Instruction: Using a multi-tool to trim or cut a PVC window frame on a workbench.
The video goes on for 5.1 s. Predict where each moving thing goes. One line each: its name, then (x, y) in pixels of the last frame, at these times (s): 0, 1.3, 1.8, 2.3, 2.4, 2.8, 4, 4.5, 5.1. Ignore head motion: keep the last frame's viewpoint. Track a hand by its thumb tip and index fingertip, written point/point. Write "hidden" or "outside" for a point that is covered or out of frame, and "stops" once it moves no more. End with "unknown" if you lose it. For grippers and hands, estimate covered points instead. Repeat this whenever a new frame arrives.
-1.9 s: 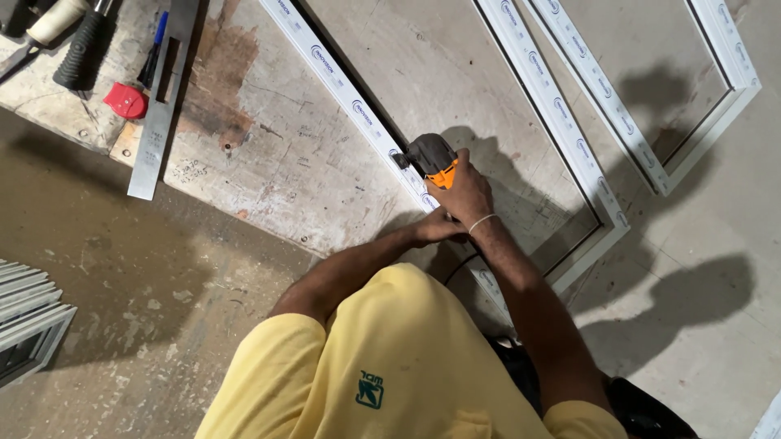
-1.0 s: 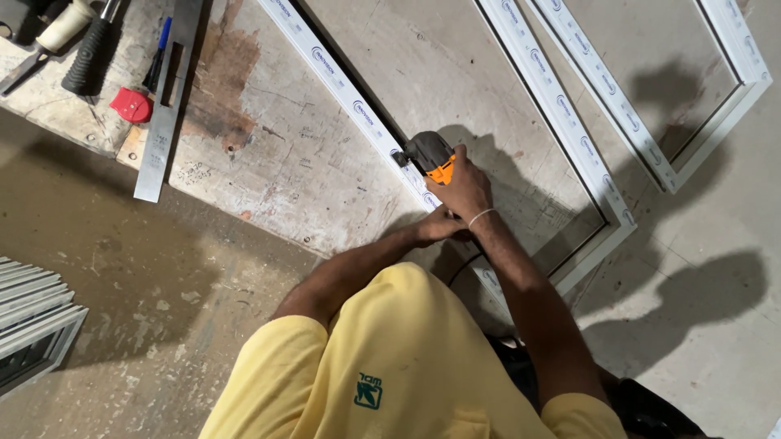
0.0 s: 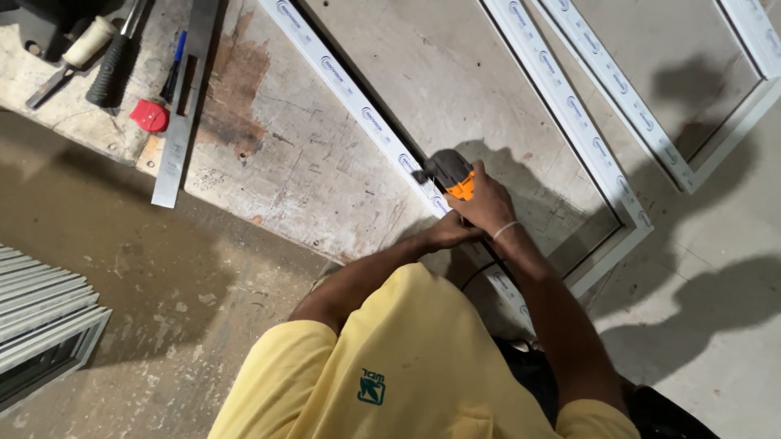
orange and black oscillating multi-tool: (459, 184) (467, 192) (467, 193) (508, 206) (517, 225) (526, 272) (519, 298) stops
white PVC window frame: (375, 122) (375, 122) (375, 122) (375, 122) (382, 112) (407, 129) (472, 210) stops
left hand: (485, 233)/(486, 217) (476, 250)/(480, 239) (467, 262)/(473, 244) (404, 156)/(419, 121) (401, 149)/(406, 103) (423, 163)/(415, 125) (473, 232)/(476, 202) stops
right hand: (448, 201)/(474, 166) (454, 207)/(480, 175) (455, 208)/(480, 178) (492, 200)/(516, 184) (506, 219)/(522, 204) (520, 268)/(526, 262) (513, 288)/(534, 288) (508, 285)/(530, 285) (510, 284)/(532, 282)

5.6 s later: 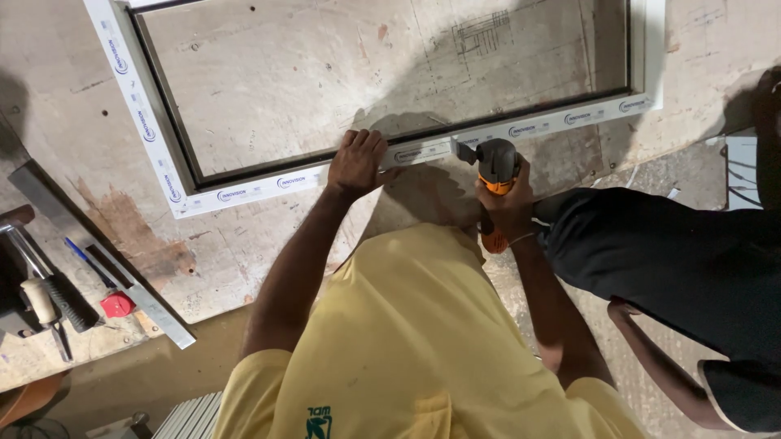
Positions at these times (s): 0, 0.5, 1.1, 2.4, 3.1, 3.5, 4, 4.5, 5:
orange and black oscillating multi-tool: (495, 184) (495, 184) (496, 182) (472, 192) (469, 187) stops
white PVC window frame: (378, 160) (378, 160) (377, 162) (404, 160) stops
left hand: (402, 173)/(383, 146) (397, 174)/(383, 145) (397, 173)/(385, 147) (405, 175)/(388, 151) (363, 188)/(339, 161) stops
right hand: (478, 182)/(509, 153) (478, 182)/(508, 153) (478, 182)/(508, 152) (453, 193)/(481, 164) (451, 189)/(478, 156) stops

